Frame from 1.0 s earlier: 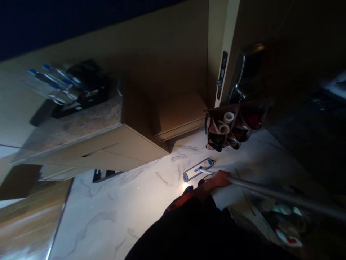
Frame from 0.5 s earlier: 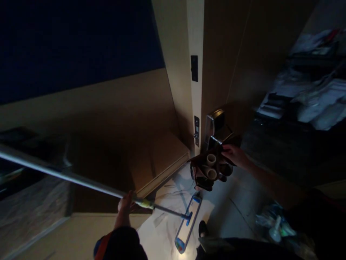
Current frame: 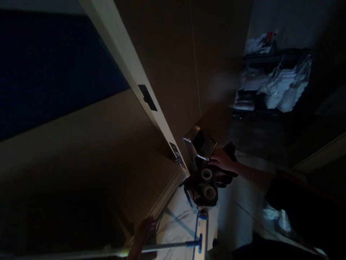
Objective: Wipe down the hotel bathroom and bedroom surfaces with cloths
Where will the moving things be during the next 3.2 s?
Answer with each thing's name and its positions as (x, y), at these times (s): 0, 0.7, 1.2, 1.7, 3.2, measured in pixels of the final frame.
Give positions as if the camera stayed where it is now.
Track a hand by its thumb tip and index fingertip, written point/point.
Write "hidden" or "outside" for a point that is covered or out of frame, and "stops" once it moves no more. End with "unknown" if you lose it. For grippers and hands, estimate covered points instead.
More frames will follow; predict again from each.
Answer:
flat mop with long metal handle: (135, 250) (133, 222) (133, 222) hidden hidden
brown cleaning supply caddy: (208, 182) (226, 161) (242, 141) (266, 104) (297, 62)
left hand: (154, 209)/(155, 210) (217, 152)/(214, 161) (236, 129)/(234, 136) (278, 78)/(276, 79) (296, 43)/(293, 46)
right hand: (207, 162)/(208, 160) (218, 141)/(215, 143) (237, 123)/(240, 126) (271, 90)/(273, 92) (313, 54)/(313, 56)

